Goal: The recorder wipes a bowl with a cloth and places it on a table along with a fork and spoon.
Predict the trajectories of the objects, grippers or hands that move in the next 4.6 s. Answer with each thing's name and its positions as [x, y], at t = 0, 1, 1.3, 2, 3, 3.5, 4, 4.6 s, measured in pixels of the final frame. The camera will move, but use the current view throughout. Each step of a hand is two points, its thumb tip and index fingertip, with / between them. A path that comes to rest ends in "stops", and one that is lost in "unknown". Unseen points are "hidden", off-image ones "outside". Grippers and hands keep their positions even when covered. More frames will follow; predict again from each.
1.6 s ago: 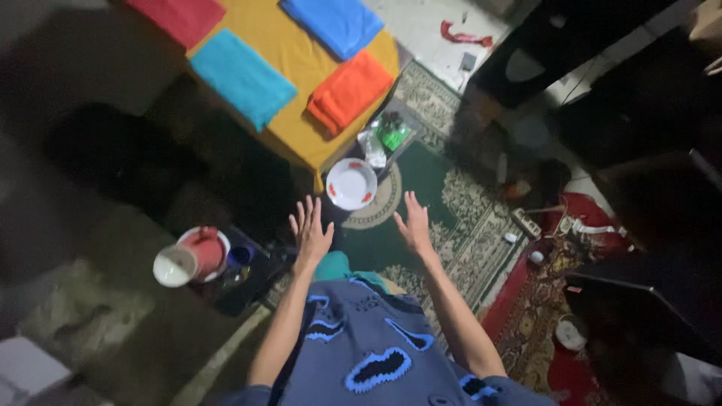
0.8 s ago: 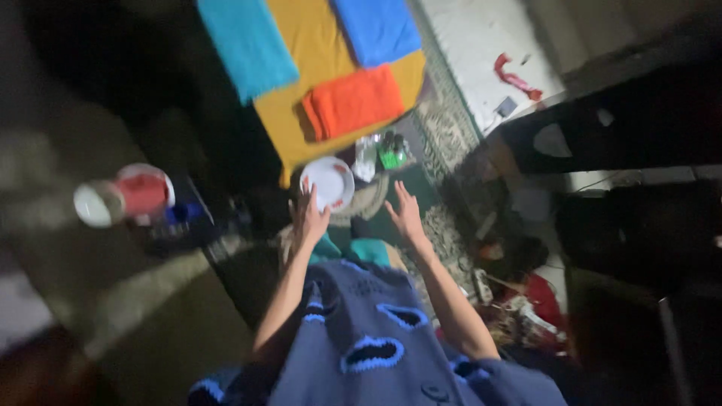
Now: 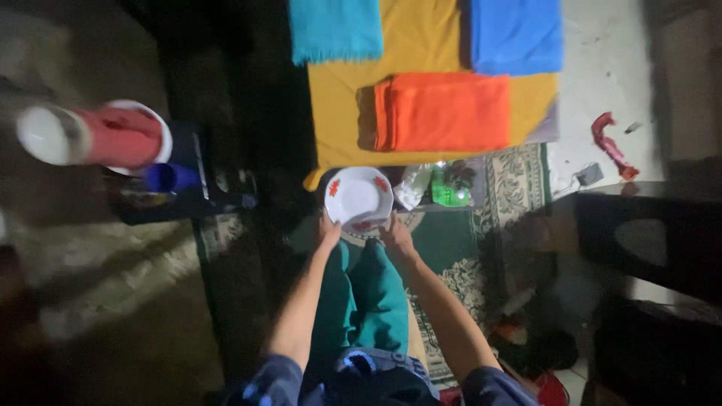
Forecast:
white bowl with red flower pattern: [359, 198] [353, 208] [346, 217] [342, 216] [352, 235] [354, 260] [332, 251] [344, 187]
white wiping cloth: [408, 194] [408, 194] [403, 184] [405, 187] [462, 195] [454, 254] [358, 262] [340, 194]
left hand: [339, 219]/[326, 202] [329, 199]/[323, 193] [317, 207]/[307, 204] [316, 208]/[306, 207] [321, 227]/[307, 224] [307, 250]/[291, 239] [272, 236]/[278, 217] [265, 167]/[288, 164]
right hand: [382, 234]/[379, 221] [386, 227]/[387, 219] [406, 195]/[411, 183] [418, 188]/[429, 180] [489, 195]/[474, 190] [476, 237]/[471, 217] [339, 288]/[329, 255] [328, 244]/[311, 194]

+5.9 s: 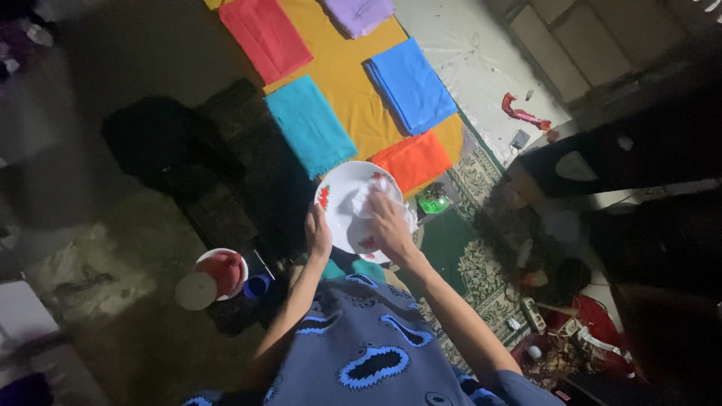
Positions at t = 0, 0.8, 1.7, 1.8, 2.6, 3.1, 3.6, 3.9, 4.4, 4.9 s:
white bowl with red flower pattern: [358, 208] [384, 208] [406, 218] [401, 219] [359, 213] [371, 226] [356, 216] [364, 215] [361, 213] [377, 219]
white wiping cloth: [373, 201] [384, 241] [420, 224] [407, 239] [362, 241] [364, 212] [385, 224] [369, 237] [382, 235] [363, 215]
left hand: [317, 205]/[320, 197] [345, 203]/[350, 198] [368, 217]/[368, 208] [363, 219]/[365, 210] [317, 210]/[323, 203] [329, 218]/[337, 214] [315, 211]/[321, 209] [323, 210]/[329, 204] [322, 209]/[327, 205] [338, 210]/[343, 205]
right hand: [369, 234]/[366, 200] [396, 247]/[382, 236] [436, 238]/[423, 223] [427, 249]/[417, 243] [383, 259]/[357, 242] [366, 237]/[356, 211] [392, 249]/[373, 246] [379, 253]/[368, 245] [381, 251]/[377, 247] [362, 227]/[362, 223]

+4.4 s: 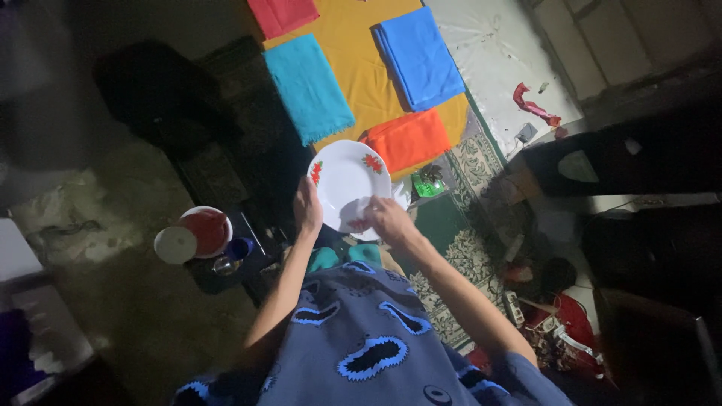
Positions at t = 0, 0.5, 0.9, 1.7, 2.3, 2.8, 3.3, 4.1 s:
white bowl with red flower pattern: [349, 187] [364, 195] [355, 191] [348, 196] [375, 238] [345, 243] [380, 237] [367, 211]
white wiping cloth: [367, 211] [350, 188] [373, 186] [369, 214] [353, 234] [373, 243] [359, 223] [349, 236]
left hand: [309, 178]/[315, 175] [325, 181]/[332, 177] [317, 176]/[325, 173] [308, 187]/[316, 184] [342, 249]/[332, 236] [305, 260]/[309, 251] [337, 244]/[344, 229] [323, 197]/[332, 192]
right hand: [364, 227]/[361, 222] [348, 201]/[348, 197] [376, 196]/[376, 192] [373, 227]/[371, 224] [361, 243]/[357, 239] [383, 253]/[381, 248] [374, 236]/[369, 230] [356, 242]/[359, 239]

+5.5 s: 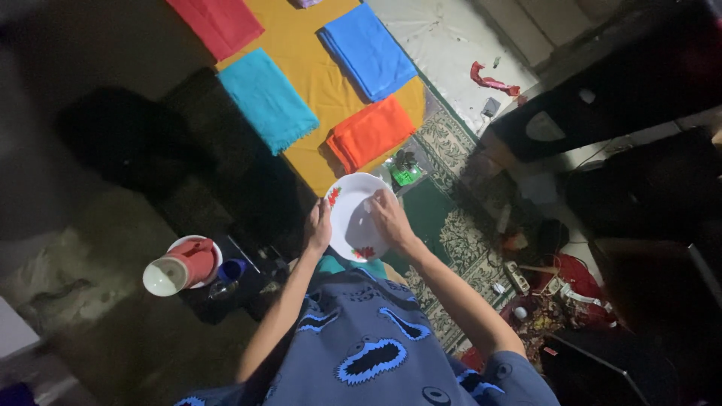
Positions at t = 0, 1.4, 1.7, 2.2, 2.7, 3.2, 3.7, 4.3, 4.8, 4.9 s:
white bowl with red flower pattern: [361, 217] [377, 200] [384, 200] [355, 182] [326, 144] [333, 141] [337, 119] [298, 55] [289, 39] [288, 43]
white wiping cloth: [371, 204] [403, 196] [374, 222] [371, 168] [302, 150] [350, 137] [309, 107] [289, 67] [271, 46] [255, 38]
left hand: [325, 200]/[332, 198] [340, 194]/[344, 193] [345, 195]/[349, 190] [314, 175]/[321, 174] [287, 123]/[299, 127] [294, 116]/[308, 121] [297, 93]/[312, 102] [263, 19]/[276, 34] [254, 5]/[269, 20] [253, 10]/[266, 22]
right hand: [372, 209]/[369, 200] [401, 205]/[398, 194] [380, 230]/[372, 215] [373, 174]/[369, 166] [304, 158]/[299, 147] [349, 144]/[349, 135] [309, 117]/[304, 100] [298, 70]/[299, 64] [275, 54]/[278, 41] [252, 49]/[253, 35]

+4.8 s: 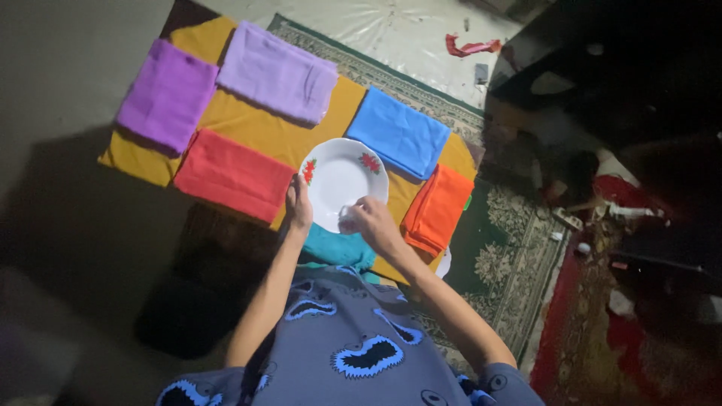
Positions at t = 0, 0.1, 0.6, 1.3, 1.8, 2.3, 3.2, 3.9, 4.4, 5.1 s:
white bowl with red flower pattern: [343, 185] [342, 186] [314, 179] [287, 171] [257, 169] [226, 165] [151, 99] [169, 141] [192, 126] [182, 135]
white wiping cloth: [346, 215] [334, 221] [318, 217] [270, 150] [270, 150] [239, 133] [125, 140] [179, 105] [164, 155] [200, 167]
left hand: [299, 175]/[312, 173] [299, 179]/[307, 174] [267, 178]/[279, 175] [244, 146]/[262, 151] [215, 142]/[234, 148] [180, 137]/[206, 139] [89, 74]/[123, 77] [123, 102]/[149, 111] [139, 94]/[170, 106] [133, 104]/[161, 109]
right hand: [353, 220]/[352, 209] [336, 231]/[333, 222] [324, 225]/[321, 220] [259, 167]/[257, 147] [261, 153]/[261, 141] [235, 141]/[230, 126] [114, 137]/[112, 125] [162, 114]/[162, 96] [150, 154]/[152, 144] [197, 168]/[201, 156]

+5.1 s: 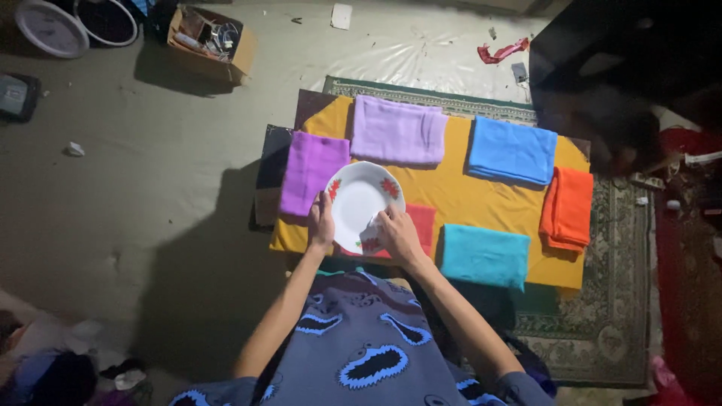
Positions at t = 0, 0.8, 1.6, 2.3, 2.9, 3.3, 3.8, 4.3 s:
white bowl with red flower pattern: [363, 208] [367, 224] [393, 218] [325, 200] [363, 202] [376, 206] [358, 201] [343, 202]
white wiping cloth: [371, 230] [358, 201] [381, 198] [331, 220] [366, 222] [365, 193] [351, 231] [326, 198]
left hand: [325, 193]/[337, 191] [324, 204]/[339, 199] [354, 195]/[365, 196] [278, 183]/[297, 184] [357, 212]/[352, 186] [360, 185]/[363, 186] [344, 228]/[346, 220] [325, 204]/[327, 194]
right hand: [378, 232]/[379, 220] [359, 212]/[352, 199] [381, 205]/[382, 194] [378, 189]/[386, 180] [398, 203]/[393, 198] [411, 208]/[408, 202] [398, 198]/[393, 195] [381, 204]/[375, 198]

